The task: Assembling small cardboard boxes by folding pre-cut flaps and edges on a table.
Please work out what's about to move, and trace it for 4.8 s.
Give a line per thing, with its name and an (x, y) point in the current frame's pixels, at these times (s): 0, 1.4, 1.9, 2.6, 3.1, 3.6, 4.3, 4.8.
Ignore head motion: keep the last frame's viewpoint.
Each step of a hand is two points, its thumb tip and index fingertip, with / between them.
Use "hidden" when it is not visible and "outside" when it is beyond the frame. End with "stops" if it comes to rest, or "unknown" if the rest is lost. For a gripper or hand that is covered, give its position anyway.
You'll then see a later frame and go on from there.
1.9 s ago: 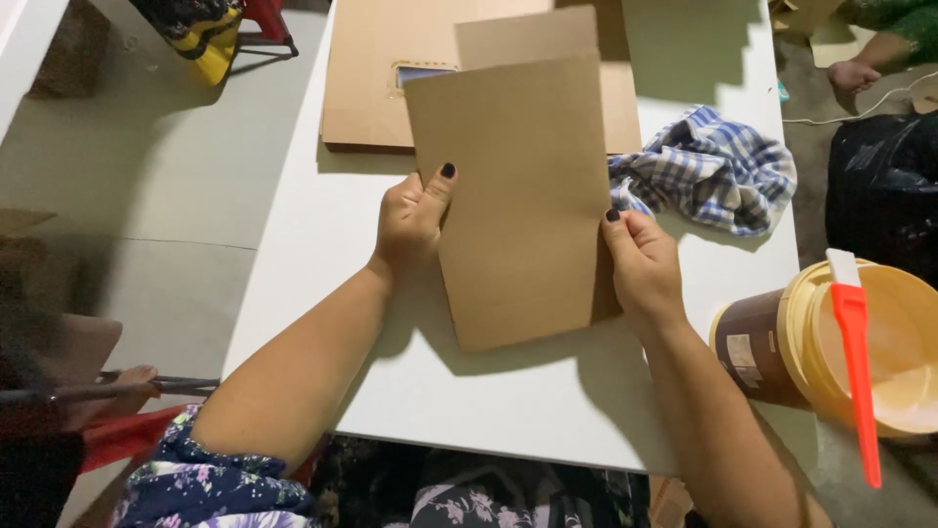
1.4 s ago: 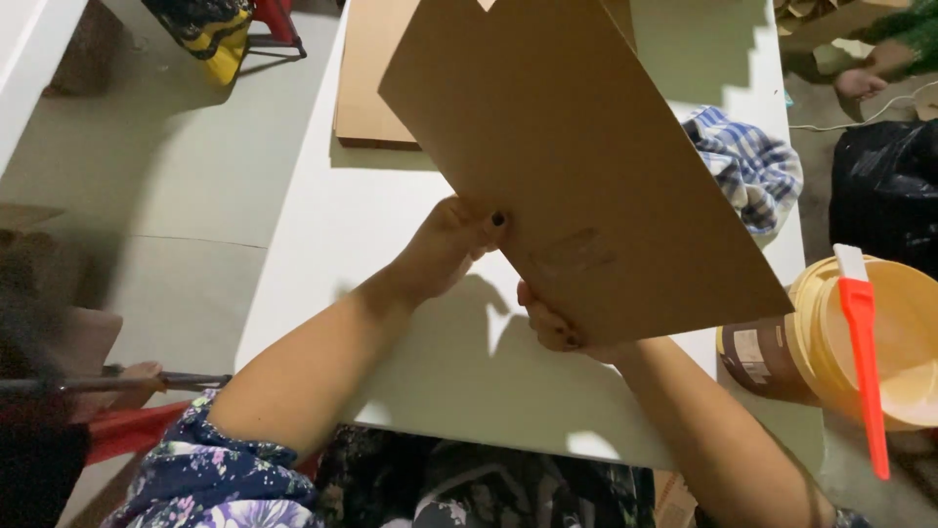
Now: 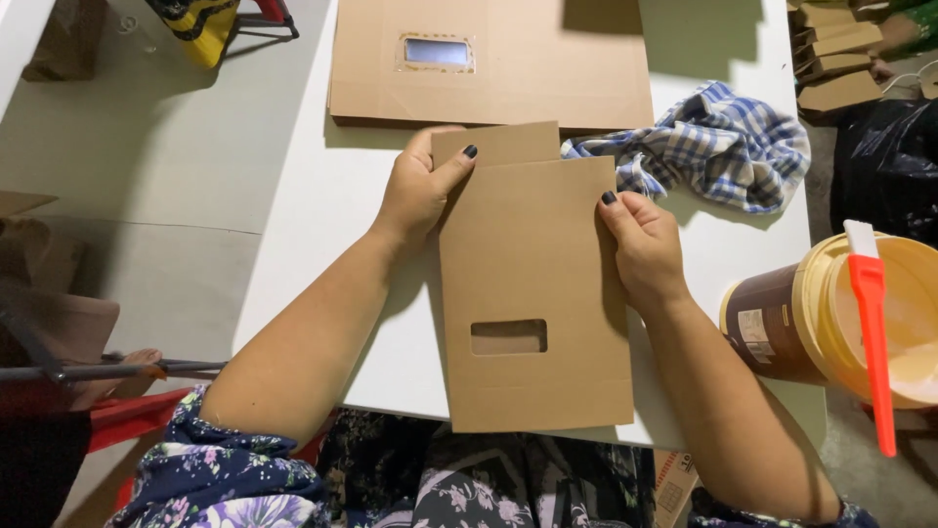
flat brown cardboard box with window: (532, 286) (472, 303) (486, 328) (486, 326) (492, 301) (493, 297) (494, 298) (492, 307)
left hand: (480, 152)/(473, 134) (537, 275)/(530, 208) (551, 341)/(568, 248) (558, 333)/(564, 247) (559, 288)/(570, 244) (533, 439)/(545, 384) (450, 427)/(456, 400) (423, 420)/(422, 406)
right hand: (602, 196)/(592, 218) (569, 309)/(554, 297) (572, 364)/(568, 329) (562, 344)/(557, 319) (545, 437)/(554, 388) (550, 426)/(557, 406) (555, 435)/(561, 426) (554, 444)/(560, 435)

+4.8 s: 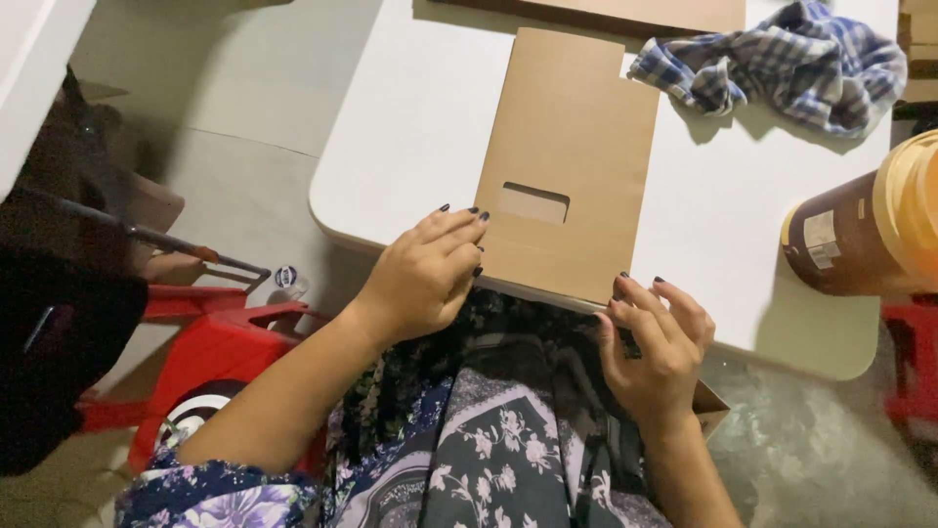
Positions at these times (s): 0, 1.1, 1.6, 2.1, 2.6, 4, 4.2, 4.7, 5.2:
left hand: (482, 270)/(483, 257) (523, 82)/(537, 47) (528, 95)/(534, 53) (651, 143)/(663, 93) (640, 138)/(655, 108) (641, 147)/(657, 102) (639, 156)/(653, 124) (596, 322)/(621, 278) (613, 292)/(633, 272)
right hand: (601, 314)/(610, 303) (542, 285)/(543, 266) (544, 289)/(540, 267) (546, 292)/(544, 270) (589, 298)/(596, 250) (608, 309)/(633, 265) (612, 310)/(632, 272) (601, 316)/(628, 285) (638, 302)/(631, 281)

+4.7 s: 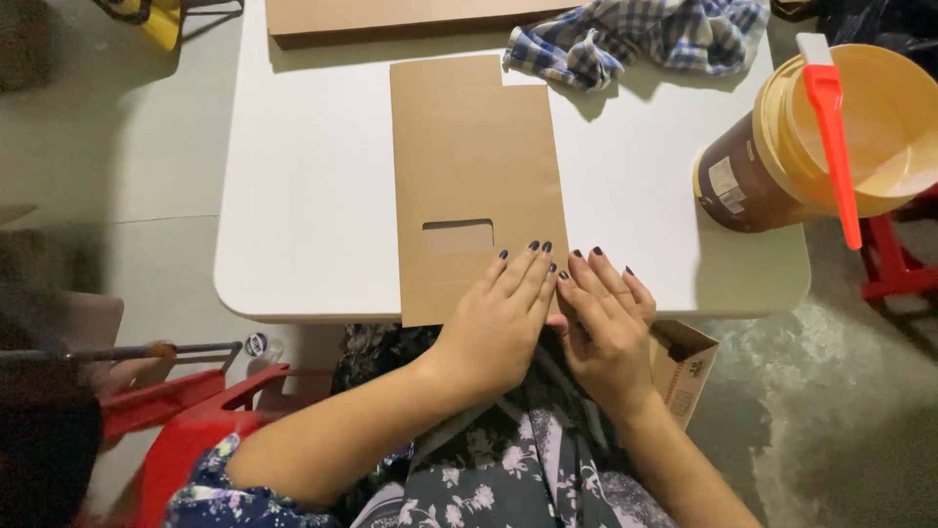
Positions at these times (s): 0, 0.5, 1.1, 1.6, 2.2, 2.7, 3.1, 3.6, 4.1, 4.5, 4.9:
flat brown cardboard box with window: (478, 194) (474, 191) (479, 192) (470, 194) (474, 197) (471, 200) (476, 196) (526, 239) (541, 271) (543, 301) (549, 299)
left hand: (540, 326)/(552, 277) (544, 296)/(557, 271) (540, 294)/(553, 275) (526, 291)/(533, 271) (393, 304)/(392, 257) (421, 333)/(412, 303) (445, 313)/(443, 296) (451, 364)/(458, 364) (547, 373)/(564, 354) (663, 314)/(638, 339) (619, 240)/(606, 263)
right hand: (542, 320)/(559, 282) (569, 300)/(561, 278) (543, 111)/(539, 104) (550, 243)/(538, 210) (546, 308)/(543, 268) (546, 306)/(542, 269) (536, 320)/(541, 271) (643, 321)/(634, 314) (661, 368)/(656, 369) (688, 376)/(671, 365) (682, 360)/(674, 370)

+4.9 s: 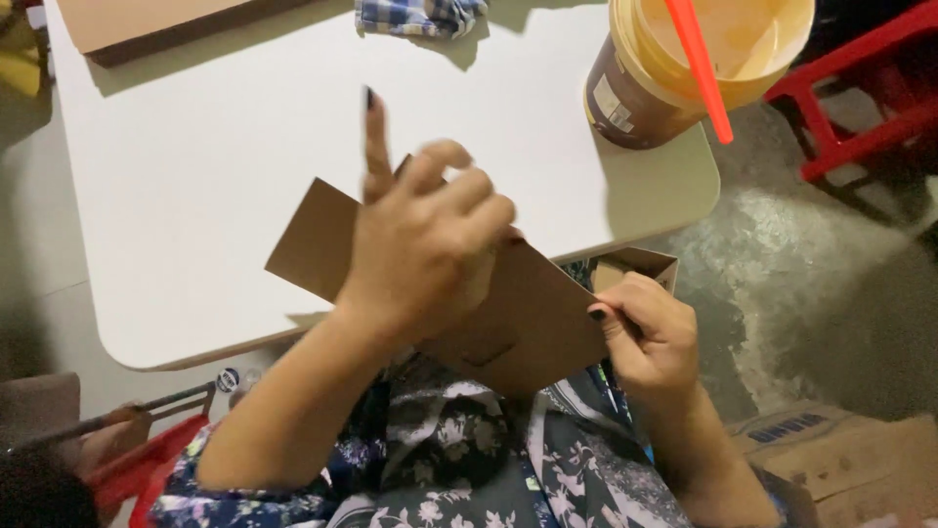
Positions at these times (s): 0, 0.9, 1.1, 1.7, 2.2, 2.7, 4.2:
flat brown cardboard box with window: (447, 279) (528, 305) (542, 329) (484, 182) (446, 175) (412, 162) (419, 163)
left hand: (494, 202)/(492, 228) (503, 289)/(477, 306) (499, 303)/(483, 334) (455, 242)/(437, 175) (532, 304)/(523, 255) (492, 263)/(498, 223) (496, 260)/(500, 225)
right hand: (595, 305)/(593, 316) (551, 298)/(549, 295) (529, 308)/(533, 323) (593, 261)/(579, 261) (540, 259)/(549, 262) (507, 189)/(494, 166) (516, 183)/(492, 155)

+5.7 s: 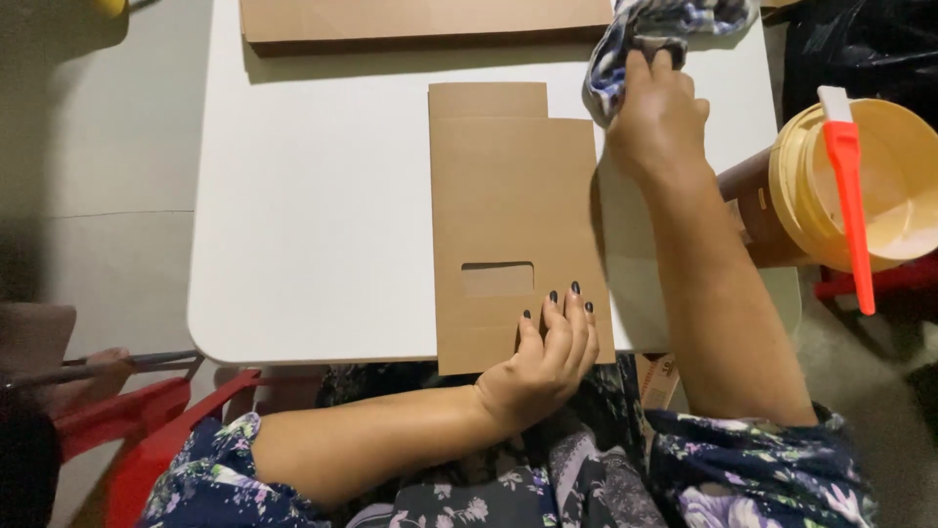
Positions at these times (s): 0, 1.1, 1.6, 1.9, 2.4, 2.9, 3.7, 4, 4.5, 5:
flat brown cardboard box with window: (519, 230) (518, 227) (514, 228) (514, 229) (513, 227) (505, 233) (507, 235) (507, 233) (501, 204) (506, 200)
blue and white checkered cloth: (652, 32) (639, 80) stops
left hand: (582, 339)/(586, 310) (589, 364)/(577, 305) (578, 255)/(579, 242) (591, 213)/(578, 184) (594, 187)/(566, 180) (586, 182)/(556, 170) (572, 172)/(558, 147) (571, 170)/(555, 148) (567, 147)/(545, 125) (555, 232)/(551, 136)
right hand: (628, 101)/(634, 61) (592, 261)/(589, 237) (585, 305)/(599, 266) (582, 307)/(599, 266) (580, 300)/(599, 244) (582, 277)/(586, 235) (568, 265)/(583, 215) (568, 252)/(579, 200) (593, 344)/(589, 321) (603, 345)/(594, 332)

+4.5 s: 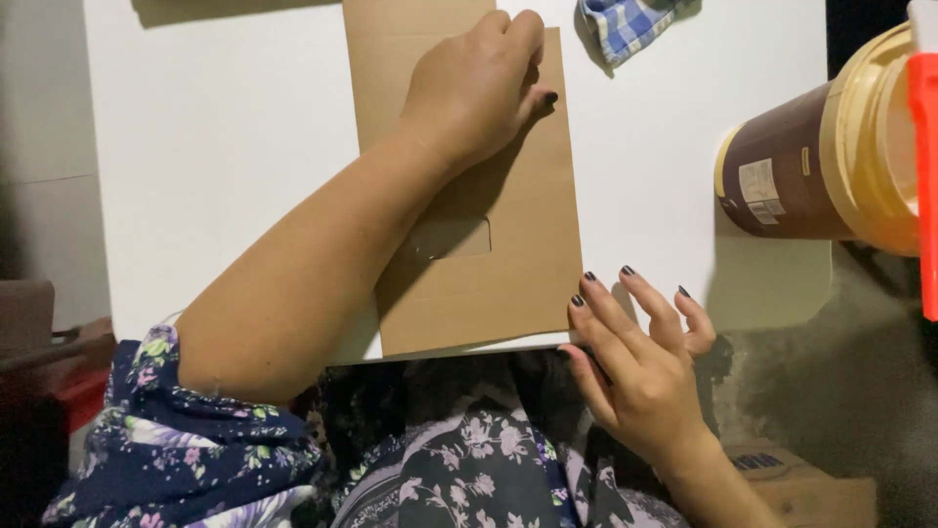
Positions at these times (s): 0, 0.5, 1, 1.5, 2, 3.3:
flat brown cardboard box with window: (466, 173) (470, 169) (453, 173) (458, 185) (511, 238) (667, 359)
left hand: (550, 93)/(520, 65) (534, 204)/(526, 82) (500, 373)/(497, 286) (497, 363)/(497, 306) (509, 416)/(533, 391) (723, 364)/(736, 349)
right hand: (575, 341)/(571, 314) (587, 342)/(578, 326) (558, 348)/(585, 325) (567, 344)/(582, 333) (641, 359)/(630, 310) (702, 393)/(712, 380)

